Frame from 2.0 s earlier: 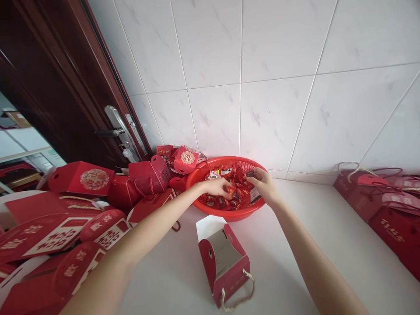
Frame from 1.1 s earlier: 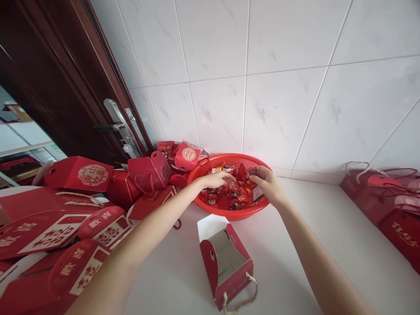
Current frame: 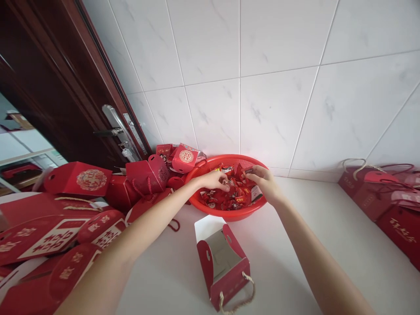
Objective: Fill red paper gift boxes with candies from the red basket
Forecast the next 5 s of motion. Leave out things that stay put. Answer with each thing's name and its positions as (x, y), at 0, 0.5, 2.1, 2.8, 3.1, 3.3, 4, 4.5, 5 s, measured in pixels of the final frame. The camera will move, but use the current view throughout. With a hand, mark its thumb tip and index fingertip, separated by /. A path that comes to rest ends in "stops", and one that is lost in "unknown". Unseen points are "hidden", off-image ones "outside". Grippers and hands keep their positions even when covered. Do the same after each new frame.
pink wrapped candy: hidden hidden (223, 180) (214, 174) (217, 186) hidden hidden hidden (219, 193)
left hand: (230, 192)/(226, 188) (244, 170)/(246, 169) (226, 184)/(218, 181) (215, 167)/(214, 174) (216, 177)/(216, 182) unknown
right hand: (245, 174)/(245, 174) (249, 168)/(247, 168) (257, 161)/(258, 165) stops

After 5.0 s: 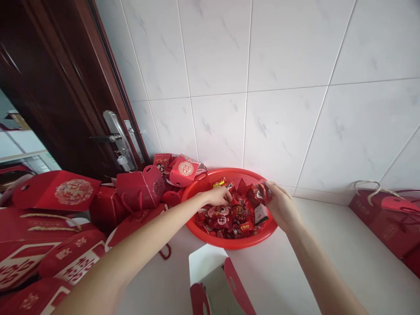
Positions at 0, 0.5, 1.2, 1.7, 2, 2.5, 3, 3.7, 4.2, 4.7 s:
left hand: (225, 206)/(232, 207) (230, 200)/(234, 202) (240, 209)/(244, 206) (221, 188)/(225, 189) (243, 217)/(244, 210) (230, 201)/(236, 202) (216, 210)/(229, 213) (212, 224)/(219, 216) (215, 208)/(226, 206) (224, 204)/(229, 203)

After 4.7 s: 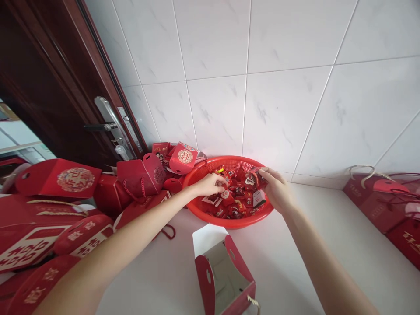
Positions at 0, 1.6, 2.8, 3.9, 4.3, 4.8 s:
left hand: (223, 190)/(228, 189) (208, 189)/(219, 188) (215, 223)/(223, 215) (221, 191)/(234, 180) (216, 184)/(226, 178) (220, 201)/(234, 201)

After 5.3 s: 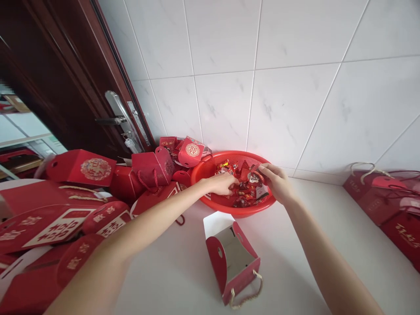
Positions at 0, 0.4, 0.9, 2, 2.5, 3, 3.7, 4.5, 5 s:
red gift box with round gold emblem: (232, 257) (232, 257) (234, 263) (231, 264) (234, 260) (235, 261) (237, 263) (239, 268) (249, 283)
handful of wrapped candies: (256, 177) (265, 184) (250, 220) (245, 252) (234, 254) (231, 255) (224, 270) (224, 270) hidden
left hand: (231, 193)/(237, 191) (238, 217)/(235, 208) (230, 245)/(231, 242) (203, 265)/(225, 235) (200, 275)/(225, 234) unknown
right hand: (258, 165)/(257, 171) (266, 169)/(263, 171) (257, 194)/(253, 201) (228, 232)/(238, 236) (221, 233)/(226, 236) (226, 237)/(229, 249) (225, 252)/(217, 251) (261, 293)/(255, 291) (269, 287)/(268, 262)

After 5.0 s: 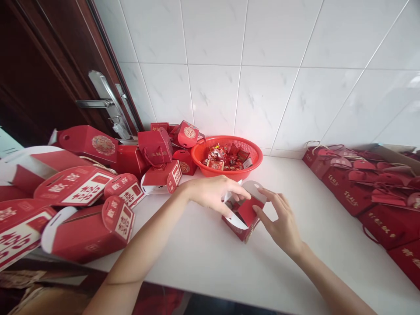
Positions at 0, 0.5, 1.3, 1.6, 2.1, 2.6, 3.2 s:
red gift box with round gold emblem: (243, 215) (242, 215) (244, 215) (246, 211) (247, 212) (250, 204) (259, 202)
left hand: (233, 219)/(251, 204) (239, 223)/(252, 208) (249, 207)/(243, 200) (253, 203)/(246, 193) (258, 196)/(256, 175) (259, 176)/(264, 164) (261, 199)/(261, 174)
right hand: (256, 205)/(256, 191) (259, 207)/(260, 198) (268, 195)/(269, 201) (267, 195)/(267, 195) (258, 191)/(257, 187) (247, 178)/(249, 170) (257, 173)/(259, 168)

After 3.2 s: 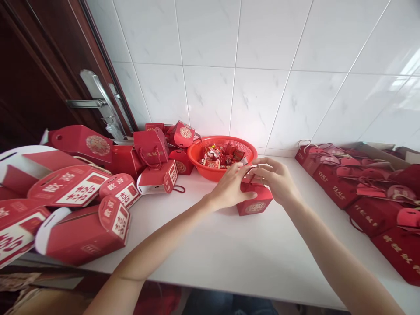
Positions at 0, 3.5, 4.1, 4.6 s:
red gift box with double-happiness panel: (85, 232) (85, 232) (115, 234) (239, 197)
left hand: (256, 195)/(256, 171) (205, 187)/(208, 182) (121, 218)/(126, 208) (233, 201)/(240, 203)
right hand: (252, 170)/(253, 164) (306, 146)/(306, 146) (250, 194)/(247, 198) (247, 180)/(244, 179)

